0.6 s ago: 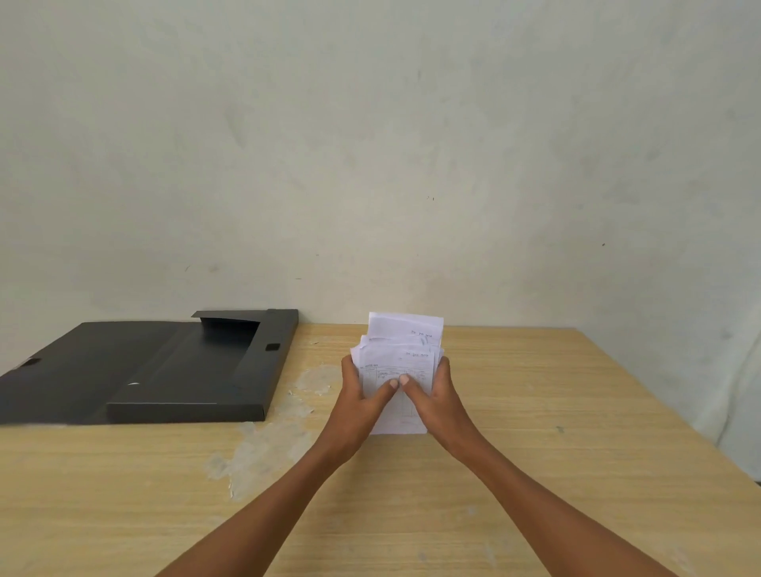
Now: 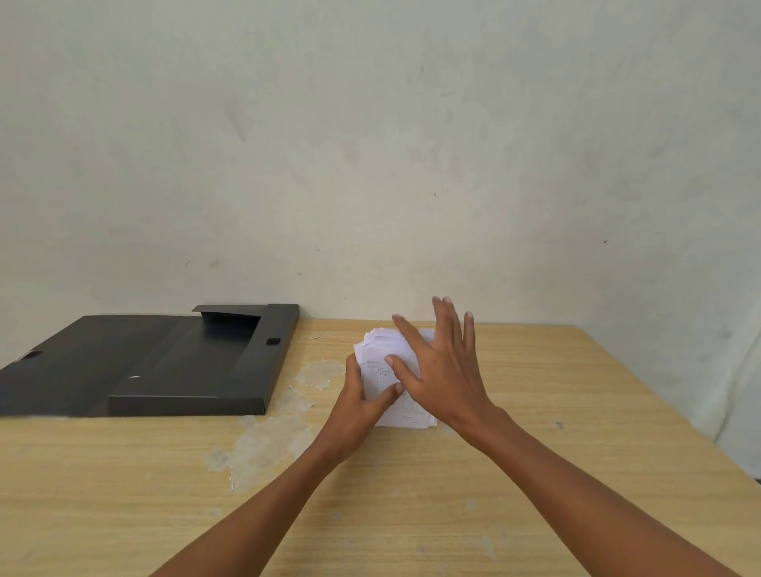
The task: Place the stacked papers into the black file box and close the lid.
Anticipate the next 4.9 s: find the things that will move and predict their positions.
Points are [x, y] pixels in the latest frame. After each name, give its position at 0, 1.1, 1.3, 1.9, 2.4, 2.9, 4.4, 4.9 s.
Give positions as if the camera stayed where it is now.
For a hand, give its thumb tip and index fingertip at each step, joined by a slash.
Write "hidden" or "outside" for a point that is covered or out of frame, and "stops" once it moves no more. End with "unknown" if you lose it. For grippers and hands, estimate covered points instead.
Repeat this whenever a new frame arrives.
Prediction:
stack of white papers: [396, 378] [399, 376] [400, 381] [398, 383] [403, 378] [401, 370] [236, 348] [234, 351]
left hand: [403, 379]/[376, 344] [392, 347]/[369, 333] [388, 333]/[385, 337] [375, 329]/[389, 352] [395, 358]/[386, 362] [392, 362]/[379, 360] [242, 345]/[232, 345] [211, 336]/[208, 339]
right hand: [393, 354]/[402, 321] [397, 368]/[440, 321] [397, 369]/[409, 328] [403, 371]/[416, 355] [409, 375]/[418, 362] [405, 370]/[429, 361] [254, 377]/[254, 357] [254, 376]/[257, 357]

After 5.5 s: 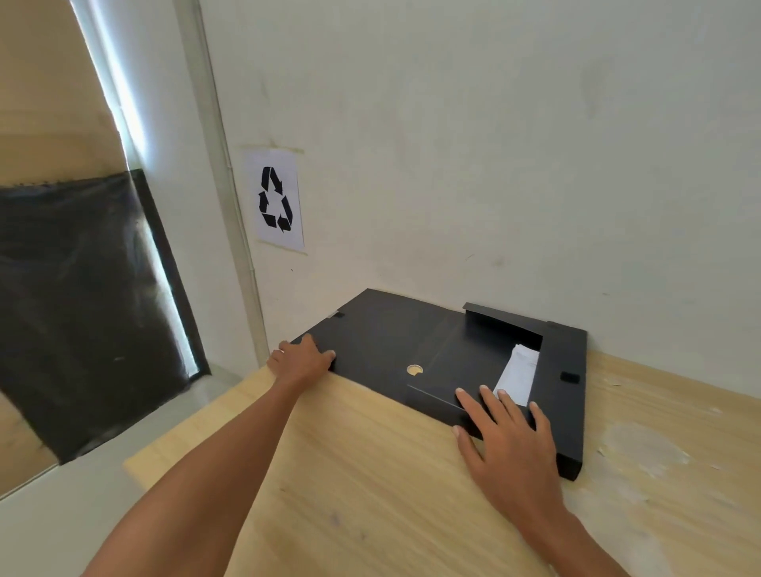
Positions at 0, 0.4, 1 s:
black file box with hinged lid: [446, 363] [444, 359] [501, 372]
left hand: [331, 353]/[312, 350] [332, 311]/[338, 291] [544, 436]/[539, 407]
right hand: [460, 432]/[465, 400] [461, 430]/[465, 396] [585, 435]/[580, 384]

